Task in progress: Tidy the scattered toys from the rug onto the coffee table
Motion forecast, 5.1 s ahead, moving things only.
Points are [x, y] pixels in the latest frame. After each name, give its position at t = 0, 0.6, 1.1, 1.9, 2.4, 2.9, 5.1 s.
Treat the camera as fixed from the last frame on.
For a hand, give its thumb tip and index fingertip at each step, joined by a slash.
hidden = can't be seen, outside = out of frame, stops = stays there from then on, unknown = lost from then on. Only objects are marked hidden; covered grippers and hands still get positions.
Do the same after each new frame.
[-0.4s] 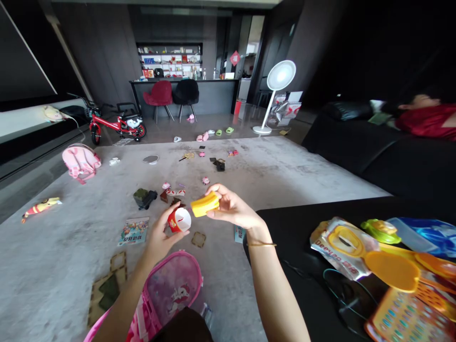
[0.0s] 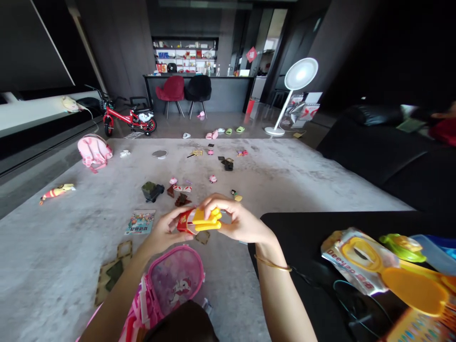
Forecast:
red toy fries carton: [186, 222] [183, 216] [182, 213] [265, 249] hidden hidden hidden
yellow toy fries: [207, 219] [205, 215] [195, 209] [272, 247] hidden hidden hidden
pink toy suitcase: [155, 293] [155, 293] [155, 293] [155, 293] [155, 293] [145, 292] [113, 244]
left hand: [195, 236]/[194, 210] [190, 225]/[191, 204] [180, 213]/[181, 193] [251, 250]/[250, 234] outside [156, 315]/[155, 296] [132, 221]/[125, 229]
right hand: [210, 224]/[207, 222] [214, 216]/[203, 214] [200, 217]/[190, 210] [265, 257]/[262, 251] unknown

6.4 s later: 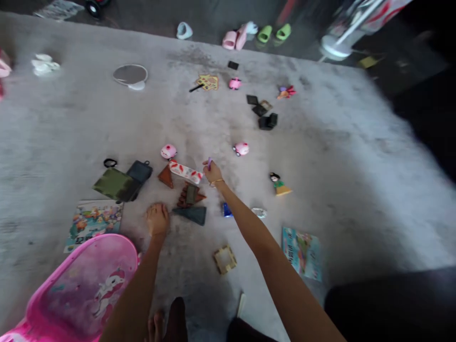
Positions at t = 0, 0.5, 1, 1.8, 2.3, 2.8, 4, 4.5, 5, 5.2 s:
small purple clip: [209, 163] [267, 223] [257, 232] [224, 239] hidden hidden outside stops
white bead bracelet: [259, 212] [256, 218] [243, 269] stops
dark blue triangle tile: [192, 215] [192, 215] [192, 215] [192, 215] [192, 215] [192, 215] [202, 229] [204, 245] [197, 267] [199, 279]
bunch of brown tiles: [190, 198] [190, 198] [190, 198] [190, 198] [190, 198] [190, 198] [190, 202] [190, 205] [174, 255] [180, 265]
small green rectangular tile: [192, 193] [192, 193] [192, 193] [192, 193] [192, 193] [192, 193] [192, 193] [188, 203] [185, 219] [183, 226]
right hand: [209, 166]/[206, 164] [264, 219]/[264, 217] [250, 233]/[246, 234] [225, 246]/[219, 238] [197, 306]/[190, 275] outside [197, 240]/[197, 230] [206, 242]/[208, 237] [196, 260]/[204, 242] [197, 253]/[195, 241]

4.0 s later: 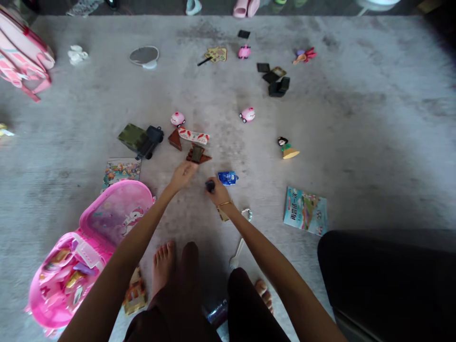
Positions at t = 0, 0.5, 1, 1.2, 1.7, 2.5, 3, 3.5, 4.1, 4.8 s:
dark blue triangle tile: [210, 185] [211, 196] [204, 210] [204, 214] stops
bunch of brown tiles: [198, 157] [199, 165] [185, 199] [190, 205] [176, 201] [191, 202] [190, 203] [180, 201] [172, 195] [191, 192]
small green rectangular tile: [197, 152] [197, 159] [194, 172] [192, 178] [189, 191] [205, 192] [203, 199] [178, 159] [203, 183] [202, 187]
left hand: [197, 168]/[197, 168] [198, 167]/[194, 160] [187, 197]/[187, 190] [189, 202]/[191, 190] [172, 190]/[179, 193] [185, 193]/[190, 190] [186, 193]/[186, 191] [179, 192]/[172, 188] [165, 184]/[166, 181] [188, 147]/[177, 139]
right hand: [205, 189]/[205, 182] [212, 190]/[214, 189] [203, 202]/[210, 191] [203, 193]/[202, 188] [193, 202]/[191, 187] [200, 196]/[202, 201] [200, 204]/[205, 202] [177, 165]/[181, 163] [209, 185]/[207, 179] unknown

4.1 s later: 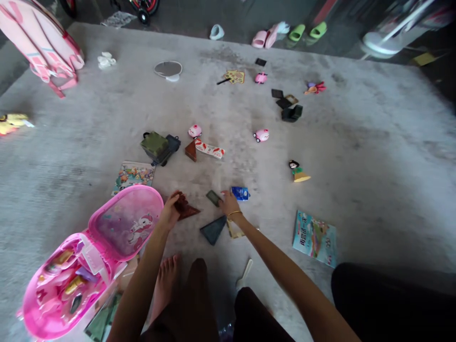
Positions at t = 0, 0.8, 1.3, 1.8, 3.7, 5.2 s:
bunch of brown tiles: [185, 208] [204, 207] [217, 206] [234, 238] [263, 210] [263, 210]
brown triangle tile: [191, 150] [193, 154] [218, 200] hidden hidden hidden
green and black tile truck: [160, 147] [160, 147] [160, 147] [160, 147] [180, 174] [232, 210]
left hand: [180, 196]/[180, 192] [203, 160]/[193, 152] unknown

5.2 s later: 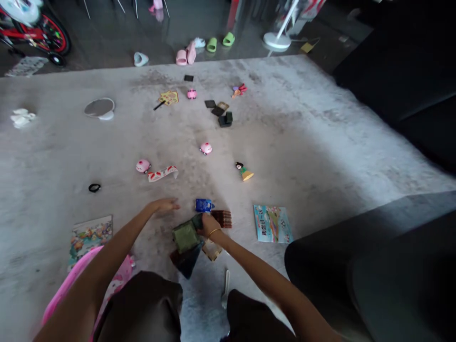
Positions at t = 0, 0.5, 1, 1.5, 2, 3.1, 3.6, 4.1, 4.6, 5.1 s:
small green rectangular tile: hidden [224, 174] [235, 124] hidden hidden [221, 173] stops
green and black tile truck: [187, 235] [196, 229] hidden hidden hidden hidden hidden hidden hidden hidden
dark square tile: [217, 111] [217, 111] [217, 111] [222, 109] [211, 99] [213, 95] [226, 98] [236, 116] [225, 145] [224, 132]
dark square tile: [209, 104] [209, 104] [209, 104] [209, 104] [211, 102] [206, 87] [226, 101] [236, 118] hidden hidden
small black tile: [189, 78] [189, 78] [189, 78] [189, 78] [189, 78] [206, 90] [226, 103] [236, 119] hidden hidden
tan square frame tile: [223, 105] [223, 105] [223, 105] [223, 105] [223, 105] [223, 105] [223, 105] [223, 105] [223, 105] [221, 134]
dark green tile cluster: [225, 120] [225, 120] [225, 120] [225, 120] [225, 120] [225, 120] [225, 120] [225, 120] [225, 120] [217, 143]
right hand: [199, 232]/[202, 219] [226, 175]/[230, 167] [234, 116]/[241, 116] [223, 112]/[225, 105] [208, 102]/[215, 96] [203, 86]/[203, 82] [221, 100]/[223, 94] [233, 114]/[233, 111] [225, 146]/[220, 141] [222, 127]/[228, 120]

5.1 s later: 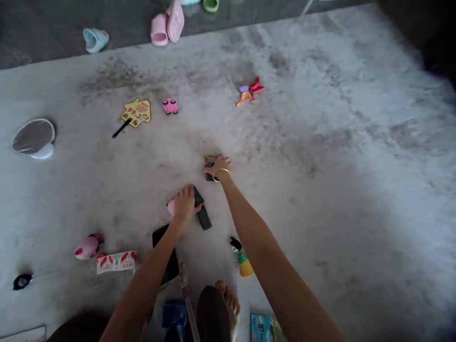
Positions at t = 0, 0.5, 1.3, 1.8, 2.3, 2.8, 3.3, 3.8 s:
small green rectangular tile: [204, 219] [204, 219] [204, 219] [204, 219] [206, 229] [201, 226] [209, 224] [164, 266]
dark square tile: [210, 173] [198, 209] [188, 209] [232, 227] [216, 242] [203, 263] stops
tan square frame tile: [212, 161] [194, 197] [171, 203] [186, 215] [184, 222] [160, 226] [156, 247] hidden
dark green tile cluster: [197, 198] [188, 222] [178, 235] [185, 238] [187, 235] [167, 244] [154, 283] outside
left hand: [201, 201]/[192, 185] [190, 211]/[184, 204] [167, 212]/[171, 213] [177, 229]/[180, 226] [187, 244]/[177, 225] [156, 245]/[165, 233] [147, 297]/[145, 267] unknown
right hand: [206, 169]/[219, 153] [197, 216]/[193, 189] [186, 220]/[181, 200] [231, 227]/[226, 212] [206, 255]/[214, 221] [194, 244]/[193, 227] [191, 250]/[202, 238] outside/[108, 338]

